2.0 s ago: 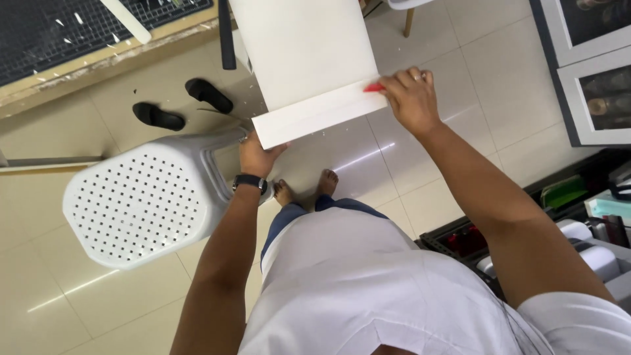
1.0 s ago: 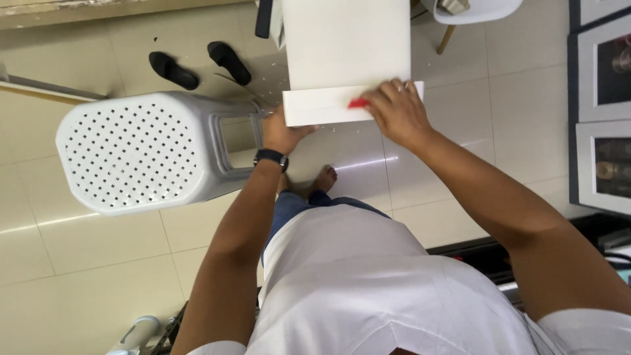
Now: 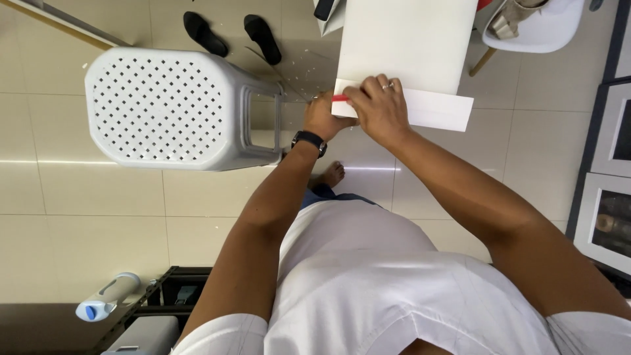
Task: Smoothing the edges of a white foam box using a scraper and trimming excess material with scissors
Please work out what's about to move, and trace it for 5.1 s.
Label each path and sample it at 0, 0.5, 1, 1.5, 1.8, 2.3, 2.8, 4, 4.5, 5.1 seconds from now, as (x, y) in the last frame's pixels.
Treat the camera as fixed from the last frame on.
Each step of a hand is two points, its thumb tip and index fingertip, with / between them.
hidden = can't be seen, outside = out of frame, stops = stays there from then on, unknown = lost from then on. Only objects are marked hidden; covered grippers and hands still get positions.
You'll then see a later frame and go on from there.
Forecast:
red plastic scraper: (341, 99) (363, 97) (402, 56) (482, 134) (436, 97) outside outside outside outside outside
white box with folded edges: (404, 106) (405, 104) (406, 106) (413, 189) (330, 149) outside outside outside outside outside
left hand: (359, 123)/(343, 99) (358, 124)/(344, 96) (347, 126)/(347, 103) (333, 183)/(344, 169) (101, 194)/(98, 144) outside outside outside outside outside
right hand: (347, 100)/(346, 95) (370, 103)/(371, 92) (399, 60)/(409, 50) (477, 130)/(490, 123) (430, 100)/(444, 86) outside outside outside outside outside

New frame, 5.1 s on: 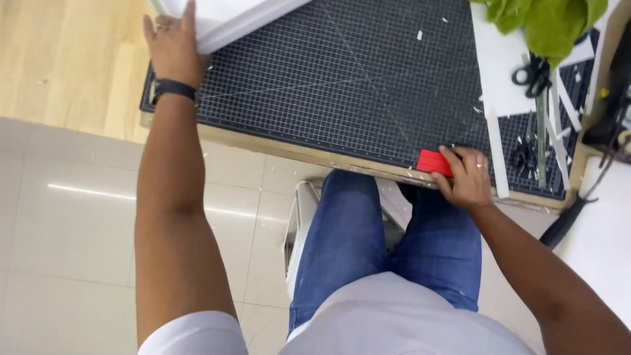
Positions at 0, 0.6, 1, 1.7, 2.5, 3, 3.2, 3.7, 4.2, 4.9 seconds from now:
red plastic scraper: (434, 163) (458, 154) (498, 145) (537, 144) (532, 153) stops
white box with folded edges: (232, 12) outside stops
white bone folder: (496, 151) (496, 151) (509, 163) (556, 165) (551, 158) stops
left hand: (203, 57)/(190, 2) (436, 13)/outside (451, 153)/(464, 115) (478, 101)/(480, 58) (415, 252)/(435, 236) (398, 203)/(424, 174) (382, 245)/(402, 243) (389, 227)/(413, 219) (391, 178)/(398, 172) (420, 159)/(414, 156)
right hand: (433, 173)/(444, 148) (456, 161)/(473, 143) (492, 149)/(515, 143) (533, 150)/(558, 140) (411, 194)/(433, 160) (398, 221)/(401, 210) (406, 188)/(430, 163) (400, 200)/(403, 175) (401, 218)/(401, 215) (406, 206)/(411, 209)

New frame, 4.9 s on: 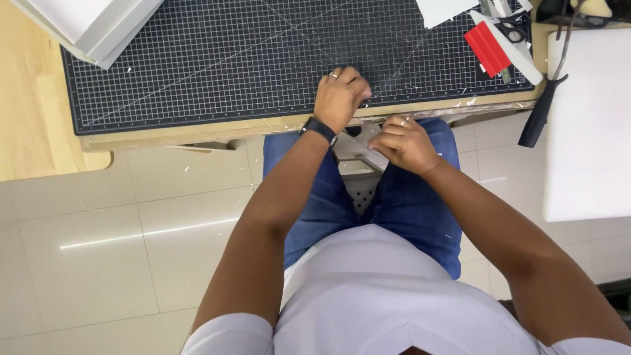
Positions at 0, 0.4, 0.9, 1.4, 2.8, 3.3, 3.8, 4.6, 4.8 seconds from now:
white box with open paper flaps: hidden hidden hidden hidden hidden hidden hidden (305, 78) (289, 67)
left hand: (371, 91)/(365, 90) (301, 74)/(278, 41) (285, 78)/(260, 43) (80, 110)/(46, 131) outside unknown
right hand: (368, 142)/(374, 144) (364, 88)/(369, 57) (354, 91)/(364, 50) (374, 103)/(380, 72) outside outside outside (441, 63)/(436, 57) (481, 50)/(482, 43)

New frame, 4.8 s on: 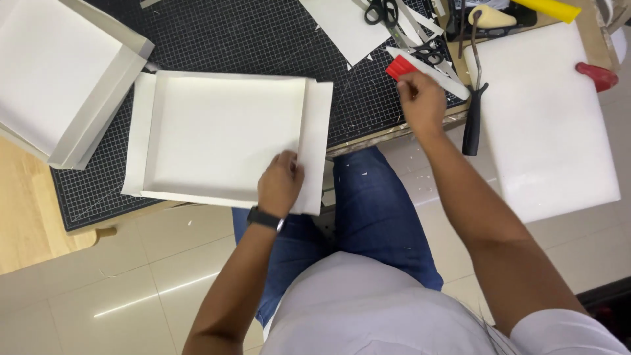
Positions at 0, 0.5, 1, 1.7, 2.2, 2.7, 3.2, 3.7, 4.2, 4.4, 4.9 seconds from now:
white box with open paper flaps: (227, 140) (233, 123) (244, 126) (244, 143) (207, 198) (196, 215) (214, 203) (207, 254) (196, 291) (199, 306) (203, 308)
small black-handled scissors: (424, 52) (424, 52) (428, 46) (348, 158) (293, 174) (282, 186) (342, 175) (292, 248) (252, 154) (243, 155) (250, 153)
left hand: (299, 167)/(295, 158) (314, 181)/(319, 143) (338, 137)/(347, 129) (307, 153)/(315, 136) (250, 215)/(252, 208) (238, 239)/(243, 213) (262, 296)/(241, 214) (229, 178)/(181, 119) (201, 253)/(200, 217) (209, 269)/(216, 223) (214, 272)/(221, 234)
right hand: (401, 84)/(400, 78) (441, 68)/(438, 51) (437, 58)/(442, 50) (325, 192)/(342, 166) (274, 200)/(314, 176) (264, 209)/(300, 187) (294, 200)/(282, 140) (268, 279)/(260, 249) (250, 184)/(265, 161) (253, 178)/(260, 158) (256, 169)/(266, 165)

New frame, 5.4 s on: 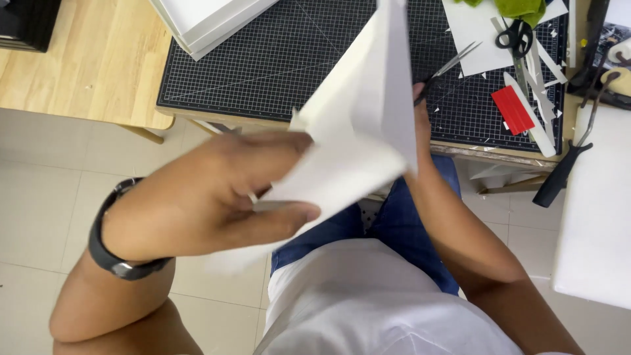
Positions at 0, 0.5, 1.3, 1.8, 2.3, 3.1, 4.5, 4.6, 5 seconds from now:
white box with open paper flaps: (345, 138) (371, 116) (342, 147) (338, 153) (332, 157) (293, 158) (294, 189) (298, 182) (249, 162)
small black-handled scissors: (437, 75) (461, 119) (391, 120) (387, 122) (397, 114) (348, 186) (353, 108) (368, 103) (465, 105)
left hand: (316, 213)/(309, 202) (356, 182)/(365, 134) (392, 82)/(359, 95) (388, 99)/(345, 106) (381, 110)/(358, 122) (323, 130)/(318, 118) (331, 169)/(328, 145) (333, 164)/(329, 139) (273, 127)/(275, 111)
right hand: (404, 94)/(401, 93) (456, 114)/(420, 118) (369, 140)/(392, 133) (372, 137)/(392, 133) (382, 129)/(385, 128) (322, 226)/(316, 192) (339, 123)/(352, 126) (349, 119)/(362, 124) (450, 120)/(465, 117)

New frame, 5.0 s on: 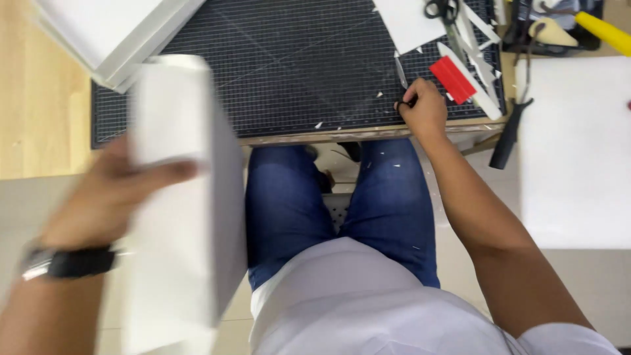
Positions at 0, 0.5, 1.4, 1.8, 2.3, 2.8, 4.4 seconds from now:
white box with open paper flaps: (187, 202) (182, 143) (236, 101) (233, 104) (271, 88) (275, 84) (275, 84)
small black-handled scissors: (404, 87) (424, 56) (441, 65) stops
left hand: (187, 171)/(191, 150) (237, 128)/(217, 100) (293, 68)/(285, 49) (311, 78)/(303, 57) (357, 45)/(345, 45) (353, 155)/(358, 106) (314, 151)/(325, 129)
right hand: (395, 104)/(408, 98) (425, 81)/(424, 73) (287, 127)/(287, 95) (386, 112)/(421, 88) (410, 192)/(427, 173) (497, 58)/(503, 47) unknown

